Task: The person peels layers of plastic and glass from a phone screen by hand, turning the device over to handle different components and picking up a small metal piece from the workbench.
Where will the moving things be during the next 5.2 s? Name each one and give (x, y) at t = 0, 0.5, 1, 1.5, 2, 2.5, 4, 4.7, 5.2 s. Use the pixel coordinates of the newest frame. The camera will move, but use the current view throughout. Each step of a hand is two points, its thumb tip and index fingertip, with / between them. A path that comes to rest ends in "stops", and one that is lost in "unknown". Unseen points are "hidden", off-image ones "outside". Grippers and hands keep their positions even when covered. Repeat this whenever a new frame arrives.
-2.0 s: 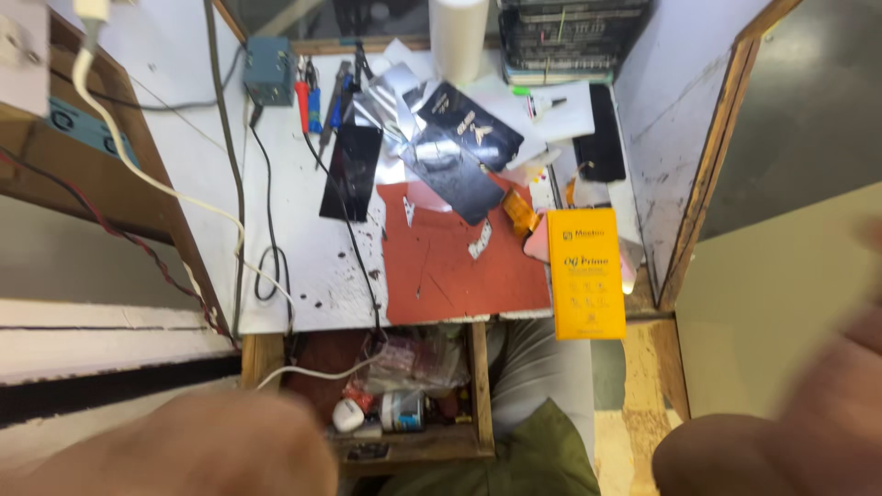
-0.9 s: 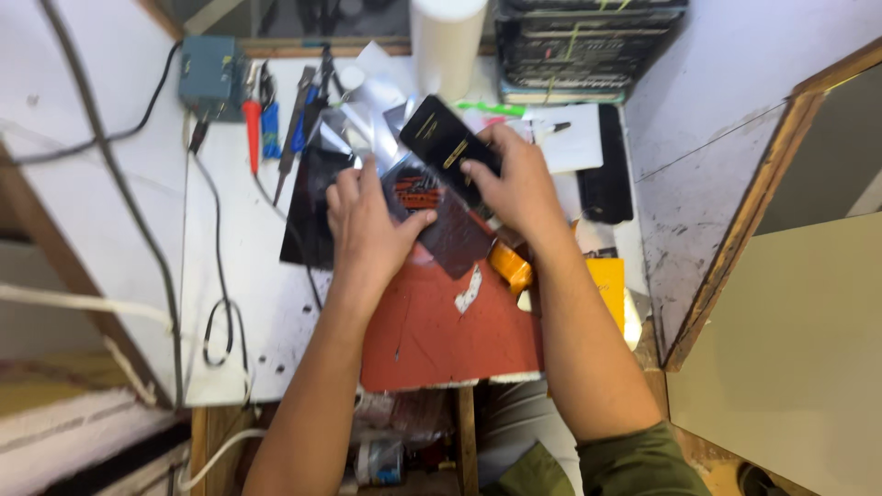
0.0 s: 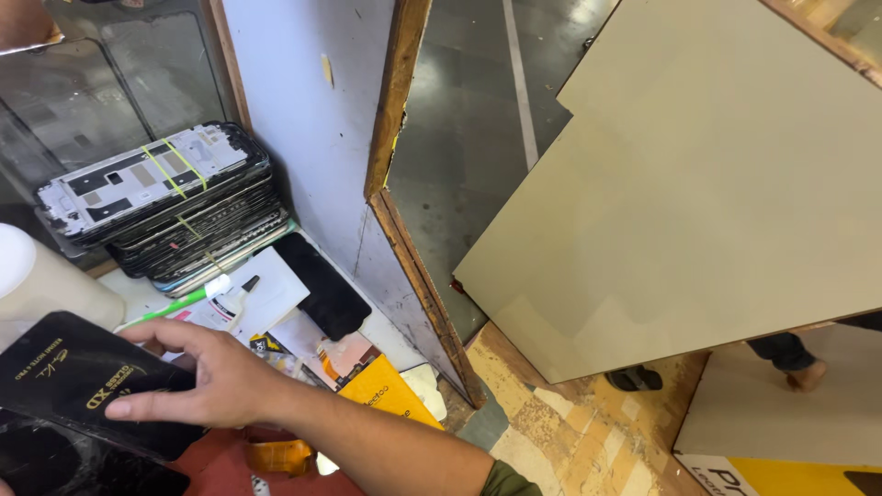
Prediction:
cracked black phone screen: (40, 487) outside outside outside outside outside outside outside outside
black screen protector sheet with gold lettering: (99, 386) (29, 460) outside outside outside outside outside outside outside
right hand: (128, 405)/(128, 355) (102, 445)/(91, 435) (97, 434)/(83, 423) (109, 424)/(91, 418) (110, 437)/(102, 431) (99, 439)/(97, 436) (95, 446)/(91, 436) (104, 455)/(100, 446) (103, 456)/(99, 447)

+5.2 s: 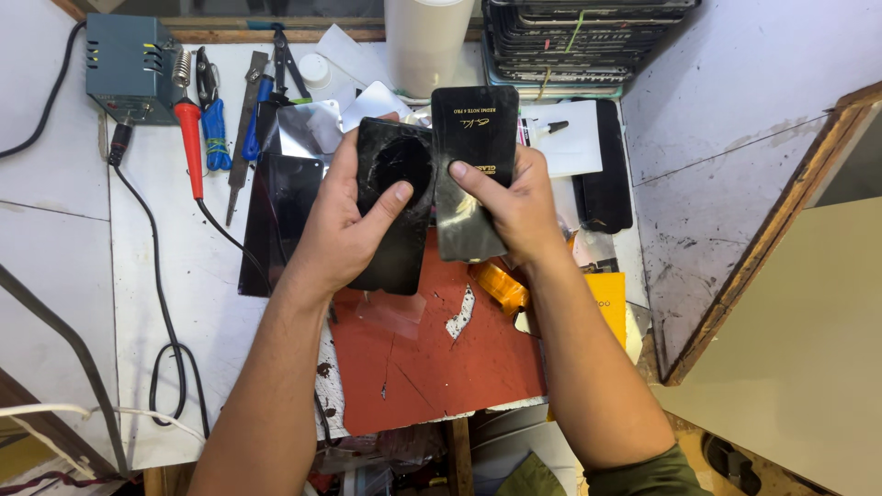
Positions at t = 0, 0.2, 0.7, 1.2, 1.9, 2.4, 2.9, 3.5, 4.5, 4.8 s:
left hand: (412, 187)/(396, 117) (406, 184)/(388, 116) (410, 192)/(385, 119) (412, 187)/(386, 117) (414, 185)/(389, 121) (408, 184)/(372, 122) (415, 185)/(376, 119) (420, 177)/(396, 120) (408, 163)/(400, 135) (418, 187)/(417, 140)
right hand: (449, 172)/(445, 163) (450, 168)/(447, 156) (450, 173)/(447, 161) (446, 170)/(445, 158) (447, 165)/(446, 152) (446, 161)/(445, 155) (449, 163)/(450, 152) (498, 133)/(481, 112) (460, 169)/(451, 158) (452, 184)/(446, 168)

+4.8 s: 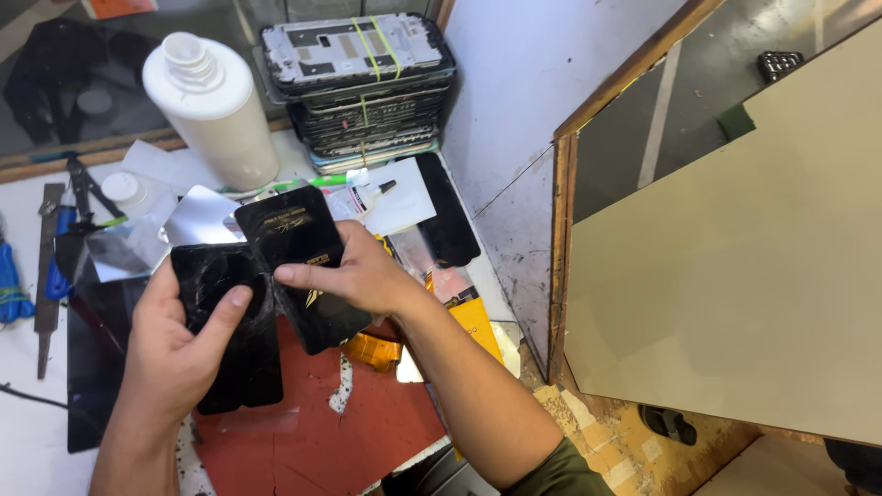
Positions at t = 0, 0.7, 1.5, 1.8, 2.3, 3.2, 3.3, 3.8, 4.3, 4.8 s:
cracked black phone screen: (229, 328) (215, 327) (222, 329) (219, 329) (223, 329) (243, 318) (232, 320) (197, 297) (192, 336) (206, 333)
black screen protector sheet with gold lettering: (305, 270) (294, 269) (298, 273) (298, 272) (304, 271) (314, 261) (309, 260) (255, 236) (270, 270) (275, 272)
left hand: (244, 289)/(232, 246) (228, 291)/(196, 247) (236, 297)/(204, 248) (233, 297)/(200, 247) (240, 294)/(204, 243) (256, 289)/(231, 260) (246, 293)/(219, 282) (198, 264)/(161, 244) (201, 301)/(172, 255) (214, 297)/(185, 258)
right hand: (283, 274)/(276, 259) (263, 275)/(257, 257) (265, 279)/(262, 256) (264, 278)/(260, 256) (270, 278)/(267, 255) (293, 269)/(288, 242) (288, 267)/(286, 245) (341, 177)/(326, 222) (256, 255)/(249, 239) (256, 255)/(250, 235)

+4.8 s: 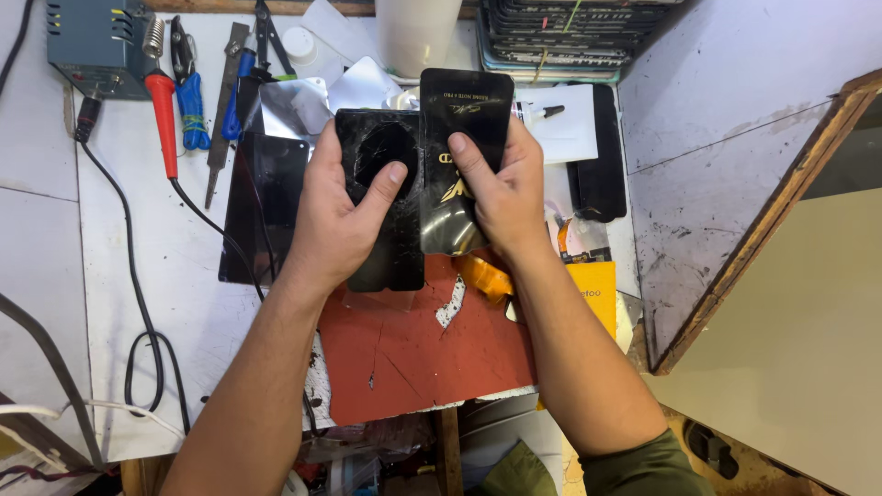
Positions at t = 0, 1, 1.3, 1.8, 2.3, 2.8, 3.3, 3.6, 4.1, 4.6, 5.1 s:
black screen protector sheet with gold lettering: (463, 161) (465, 169) (467, 161) (472, 171) (472, 173) (468, 170) (471, 181) (469, 172) (465, 160) stops
left hand: (403, 165)/(385, 114) (408, 175)/(395, 120) (406, 164)/(388, 112) (415, 180)/(403, 121) (414, 190)/(407, 146) (411, 185)/(402, 130) (413, 194)/(408, 146) (408, 184)/(398, 124) (403, 169)/(388, 117) (381, 152)/(379, 122) (382, 155)/(378, 118)
right hand: (455, 135)/(451, 111) (455, 144)/(451, 120) (452, 141)/(453, 119) (456, 148)/(455, 121) (460, 155)/(456, 129) (454, 148)/(452, 124) (454, 160)/(450, 137) (455, 152)/(454, 128) (453, 142)/(451, 121) (445, 149)/(439, 138) (443, 147)/(439, 138)

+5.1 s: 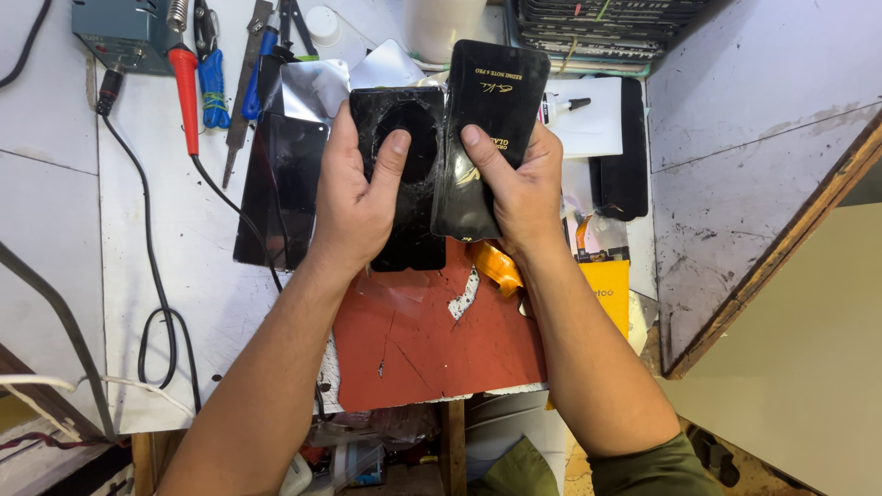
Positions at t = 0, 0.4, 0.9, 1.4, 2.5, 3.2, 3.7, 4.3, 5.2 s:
black screen protector sheet with gold lettering: (487, 139) (488, 140) (483, 139) (483, 149) (485, 141) (477, 150) (480, 145) (475, 143) (462, 146)
right hand: (466, 131)/(462, 122) (465, 133)/(464, 117) (463, 133)/(456, 120) (463, 141)/(460, 123) (464, 140)/(460, 124) (454, 141)/(453, 123) (459, 135)/(457, 124) (451, 139)/(450, 129) (447, 162)/(442, 161)

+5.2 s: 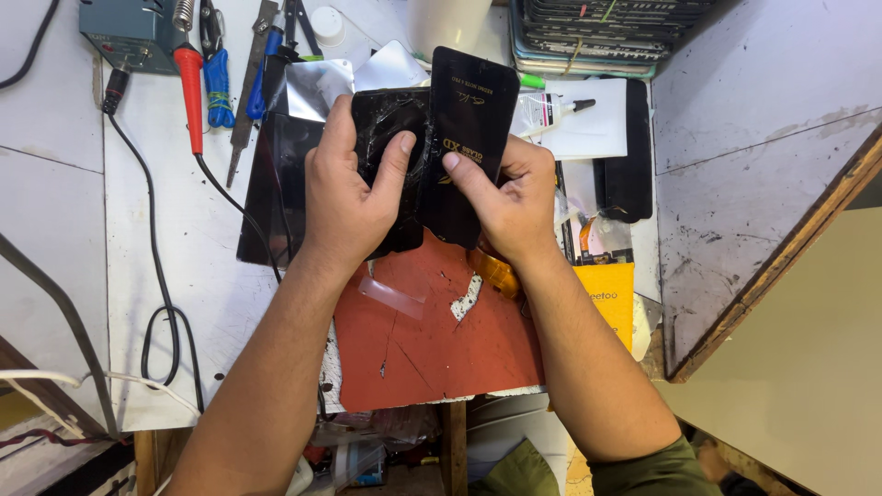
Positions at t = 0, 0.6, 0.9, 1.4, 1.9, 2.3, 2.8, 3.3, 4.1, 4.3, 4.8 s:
cracked black phone screen: (389, 172) (390, 166) (386, 165) (380, 165) (377, 158) (375, 152) (367, 166) (366, 168) (375, 162) (382, 154) (432, 107)
black screen protector sheet with gold lettering: (467, 146) (450, 145) (447, 138) (486, 128) (449, 122) (442, 113) (442, 113) (442, 113) (442, 113) (442, 113) hidden
left hand: (407, 133)/(390, 106) (423, 142)/(381, 98) (413, 148)/(356, 86) (409, 127)/(382, 90) (391, 119)/(378, 88) (394, 122)/(364, 77) (403, 125)/(323, 62) (400, 130)/(325, 66) (387, 125)/(325, 45) (381, 120)/(315, 30) (345, 93)/(352, 103)
right hand: (452, 162)/(447, 161) (427, 192)/(434, 164) (428, 192)/(431, 161) (481, 139)/(463, 135) (444, 154)/(489, 81) (412, 192)/(416, 149) (404, 208)/(408, 171) (401, 212)/(405, 172) (409, 202)/(411, 164) (417, 189)/(416, 152) (456, 146)/(457, 112)

